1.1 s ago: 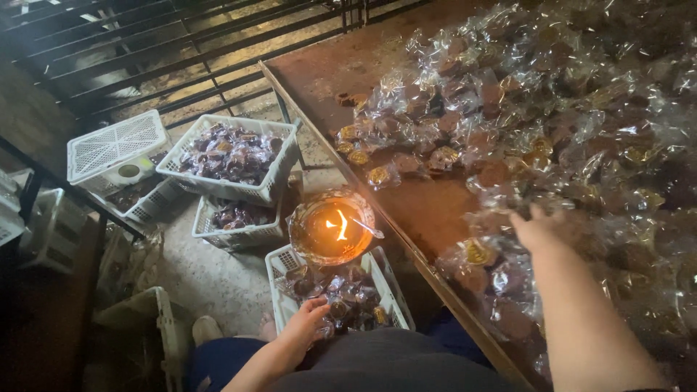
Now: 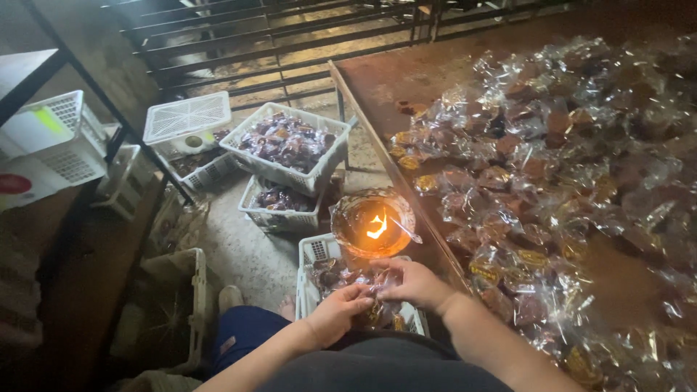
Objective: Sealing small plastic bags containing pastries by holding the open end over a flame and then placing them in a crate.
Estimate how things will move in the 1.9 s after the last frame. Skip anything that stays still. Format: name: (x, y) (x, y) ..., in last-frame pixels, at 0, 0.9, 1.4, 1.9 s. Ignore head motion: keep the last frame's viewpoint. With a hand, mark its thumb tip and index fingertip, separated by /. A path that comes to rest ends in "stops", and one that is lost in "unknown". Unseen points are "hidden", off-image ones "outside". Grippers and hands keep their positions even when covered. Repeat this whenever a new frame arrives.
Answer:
pastry in clear plastic bag: (376, 285) (359, 294) (391, 253) (365, 296)
left hand: (371, 293)/(378, 287) (351, 277)/(352, 275) (334, 273)/(340, 271) (360, 294)/(357, 290)
right hand: (383, 295)/(373, 261) (368, 295)/(362, 296) (391, 240)/(396, 244) (365, 277)/(373, 289)

